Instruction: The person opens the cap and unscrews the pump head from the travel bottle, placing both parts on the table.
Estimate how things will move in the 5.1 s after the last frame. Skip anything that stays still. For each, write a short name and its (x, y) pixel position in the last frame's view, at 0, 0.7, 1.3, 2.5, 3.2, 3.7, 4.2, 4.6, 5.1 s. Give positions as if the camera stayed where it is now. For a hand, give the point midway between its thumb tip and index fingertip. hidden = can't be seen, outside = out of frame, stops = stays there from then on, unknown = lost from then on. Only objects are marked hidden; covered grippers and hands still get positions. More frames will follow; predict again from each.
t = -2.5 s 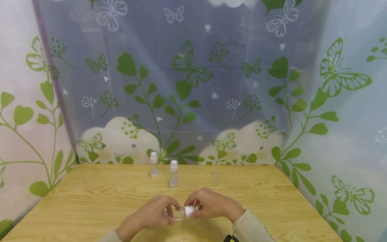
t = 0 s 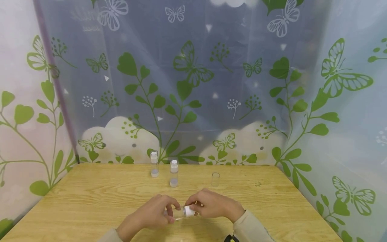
white pump head: (190, 210) (189, 210) (189, 210) (191, 209) (196, 202) (202, 196) (216, 185) (225, 178) (234, 177)
right hand: (187, 204) (188, 207) (186, 202) (188, 206) (193, 201) (198, 193) (211, 181) (218, 173) (228, 175)

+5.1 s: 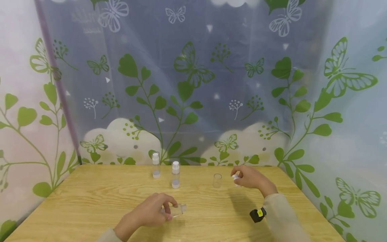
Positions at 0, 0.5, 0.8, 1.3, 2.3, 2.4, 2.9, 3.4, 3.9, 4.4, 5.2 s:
clear travel bottle body: (174, 210) (174, 211) (175, 210) (175, 211) (175, 211) (175, 211) (175, 211) (175, 211) (177, 210) (191, 193) (198, 174)
white pump head: (236, 178) (242, 181) (244, 184) (245, 186) (243, 186) (241, 186) (239, 186) stops
left hand: (174, 209) (174, 209) (174, 209) (174, 210) (174, 210) (174, 210) (174, 210) (174, 210) (178, 208) (192, 192) (195, 169)
right hand: (230, 176) (235, 177) (237, 178) (238, 178) (236, 178) (235, 178) (232, 179) (233, 178) (234, 175) (237, 173) (234, 178)

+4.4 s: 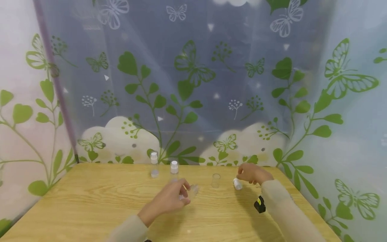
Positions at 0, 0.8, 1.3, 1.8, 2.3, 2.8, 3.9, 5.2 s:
clear travel bottle body: (190, 193) (197, 173) (194, 175) stops
clear travel bottle body: (174, 175) (174, 175) (174, 175) (174, 175) (174, 175) (174, 175) (172, 181) (181, 212)
white pump head: (174, 167) (174, 167) (174, 167) (174, 167) (174, 167) (174, 167) (172, 168) (193, 205)
clear plastic cap: (174, 165) (174, 165) (174, 165) (174, 165) (174, 165) (174, 165) (172, 166) (196, 202)
left hand: (191, 192) (194, 169) (190, 169) (196, 165) (178, 159) (169, 175) (174, 179) (183, 215)
right hand: (236, 174) (233, 178) (231, 178) (231, 178) (231, 183) (228, 187) (224, 187) (208, 196)

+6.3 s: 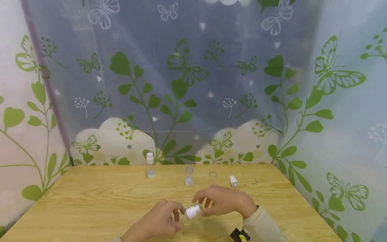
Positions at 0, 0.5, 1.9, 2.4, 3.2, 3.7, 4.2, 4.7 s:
clear travel bottle body: (181, 218) (185, 221) (175, 217) (173, 216) (171, 216) stops
white pump head: (193, 212) (195, 214) (185, 211) (183, 209) (181, 209) (181, 212) stops
clear plastic cap: (197, 209) (200, 211) (213, 199) (212, 202) (215, 203) (214, 204) (215, 201) (215, 198)
left hand: (185, 218) (187, 220) (176, 218) (174, 216) (173, 216) stops
right hand: (196, 204) (196, 210) (209, 197) (209, 201) (210, 202) (212, 200) (213, 198) (213, 195)

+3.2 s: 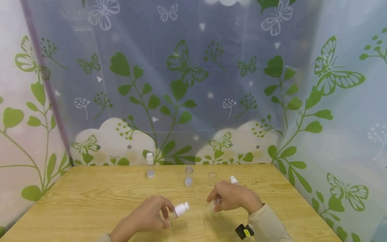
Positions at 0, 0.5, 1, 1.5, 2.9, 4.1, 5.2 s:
clear plastic cap: (214, 204) (213, 204) (214, 201) (214, 199) (216, 194) (217, 195) (218, 192)
right hand: (210, 202) (211, 200) (212, 198) (213, 195) (215, 192) (215, 192) (189, 206)

